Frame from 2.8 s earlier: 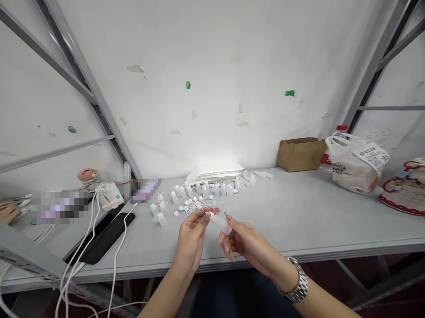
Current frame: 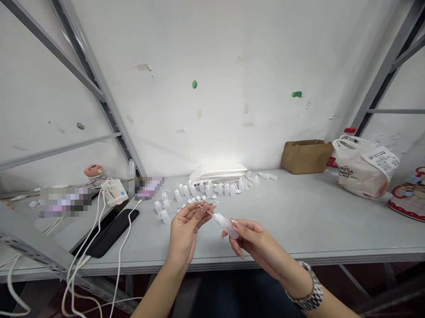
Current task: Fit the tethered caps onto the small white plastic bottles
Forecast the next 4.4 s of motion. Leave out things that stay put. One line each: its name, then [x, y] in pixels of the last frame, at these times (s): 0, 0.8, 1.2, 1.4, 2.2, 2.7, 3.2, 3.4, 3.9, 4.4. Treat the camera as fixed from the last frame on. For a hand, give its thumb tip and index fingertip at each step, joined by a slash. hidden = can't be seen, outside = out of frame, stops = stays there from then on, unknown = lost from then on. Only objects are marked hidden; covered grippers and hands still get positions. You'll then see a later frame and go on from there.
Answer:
small translucent white plastic bottle: [228, 226] [231, 224] [232, 224] [232, 224] [232, 226] [232, 231] [234, 234] [234, 234] [234, 223] [235, 224]
white tethered cap: [217, 217] [219, 218] [219, 219] [220, 218] [218, 221] [217, 227] [218, 229] [218, 230] [221, 220] [221, 221]
left hand: [205, 206]/[203, 202] [212, 216]/[214, 214] [213, 215]/[216, 214] [212, 213]/[217, 213] [204, 212]/[202, 201] [210, 220]/[204, 217] [210, 223]/[208, 220] [209, 223]/[211, 217] [211, 223]/[212, 215] [207, 218]/[212, 219]
right hand: [232, 218]/[225, 239] [236, 225]/[233, 234] [234, 225]/[232, 233] [236, 224]/[232, 230] [234, 229]/[231, 233] [234, 235]/[230, 236] [235, 238]/[233, 237] [237, 238]/[235, 238] [235, 223]/[234, 229] [237, 224]/[234, 230]

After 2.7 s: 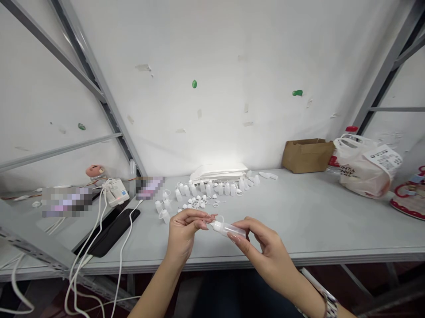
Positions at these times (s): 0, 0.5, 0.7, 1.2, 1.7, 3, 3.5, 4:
small translucent white plastic bottle: [232, 231] [235, 233] [235, 233] [235, 223] [236, 224] [252, 184] stops
white tethered cap: [217, 226] [219, 229] [219, 230] [222, 220] [222, 221] [251, 180] stops
left hand: [210, 220]/[204, 217] [210, 222]/[209, 220] [210, 223]/[212, 217] [212, 223]/[212, 214] [208, 218]/[212, 219] [186, 203]/[186, 203] [185, 204]/[186, 204] [188, 212]/[191, 210]
right hand: [234, 235]/[230, 236] [236, 237]/[234, 237] [237, 237]/[235, 238] [236, 222]/[234, 229] [237, 224]/[235, 229] [250, 186]/[252, 185] [276, 175]/[278, 172] [274, 177]/[276, 174]

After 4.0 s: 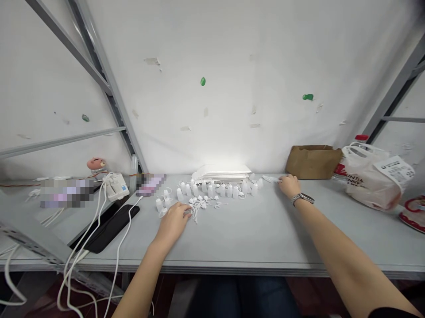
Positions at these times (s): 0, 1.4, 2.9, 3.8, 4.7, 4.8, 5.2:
small translucent white plastic bottle: [276, 180] [276, 195] [267, 208] [267, 219] hidden hidden hidden
white tethered cap: hidden hidden hidden [201, 205] [219, 214] [221, 214] [222, 217]
left hand: [189, 212]/[192, 210] [195, 202]/[194, 205] [196, 200]/[196, 196] [204, 204]/[203, 206] [218, 212]/[220, 210] [220, 214]/[220, 210] [221, 216]/[223, 213]
right hand: [277, 182]/[280, 178] [275, 197]/[274, 195] [257, 207]/[254, 204] [247, 216]/[242, 213] [238, 229]/[233, 220] [239, 229]/[233, 221] [238, 237]/[234, 224]

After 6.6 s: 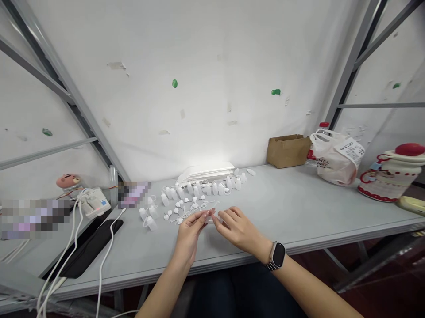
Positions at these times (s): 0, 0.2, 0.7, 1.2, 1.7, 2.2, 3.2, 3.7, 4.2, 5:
small translucent white plastic bottle: [213, 217] [214, 217] [215, 216] [214, 215] [213, 215] [212, 218] [212, 225] [211, 226] stops
left hand: [208, 213]/[210, 211] [204, 211]/[208, 208] [206, 213]/[210, 206] [209, 213]/[210, 209] [209, 213]/[210, 209] [202, 210]/[210, 207] [202, 214]/[210, 215] [200, 214]/[204, 214] [200, 214]/[205, 217] [201, 220]/[206, 218]
right hand: [222, 221]/[212, 220] [215, 218]/[214, 216] [214, 219]/[215, 219] [227, 218]/[216, 214] [226, 219]/[215, 215] [218, 221]/[215, 214] [211, 224]/[213, 233] [209, 233]/[209, 228] [211, 225]/[206, 231] [212, 225]/[218, 245]

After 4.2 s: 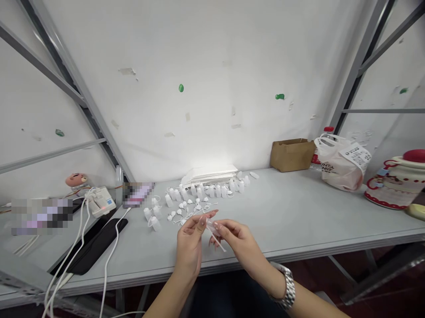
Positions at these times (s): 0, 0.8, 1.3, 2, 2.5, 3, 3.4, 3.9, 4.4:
small translucent white plastic bottle: [214, 229] [214, 229] [216, 226] [216, 225] [218, 228] [216, 225] [216, 229] [222, 212] [219, 213]
left hand: [204, 216]/[209, 219] [206, 221]/[211, 220] [204, 215]/[211, 215] [203, 213]/[215, 207] [211, 218]/[216, 217] [206, 216]/[216, 215] [209, 216]/[214, 219] [179, 218]/[180, 212] [184, 216]/[187, 212]
right hand: [215, 226]/[210, 233] [217, 226]/[222, 246] [214, 230]/[212, 230] [220, 219]/[213, 233] [215, 225]/[216, 240] [221, 220]/[213, 238] [212, 233]/[213, 234] [223, 214]/[221, 219] [222, 216]/[221, 222]

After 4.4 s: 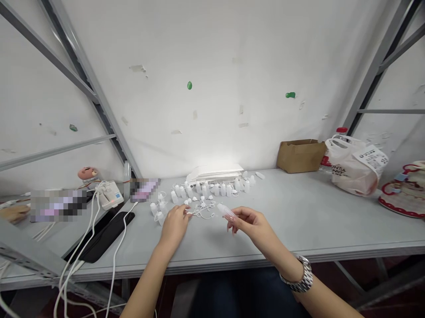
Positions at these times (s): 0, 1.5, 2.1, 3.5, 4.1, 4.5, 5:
small translucent white plastic bottle: [225, 211] [220, 224] [222, 228] [219, 224] [219, 231] [224, 225] [217, 236]
white tethered cap: [187, 210] [210, 214] [212, 218] [211, 217] [213, 222] [215, 216] [207, 228]
left hand: [189, 213]/[192, 209] [207, 210]/[209, 209] [211, 214]/[212, 213] [209, 212]/[207, 212] [211, 215]/[210, 215] [208, 208]/[220, 206] [194, 205]/[195, 199]
right hand: [228, 215]/[226, 220] [219, 232]/[219, 226] [226, 220]/[219, 237] [221, 225]/[221, 234] [222, 224]/[216, 241] [231, 223]/[225, 236] [221, 232]/[210, 246]

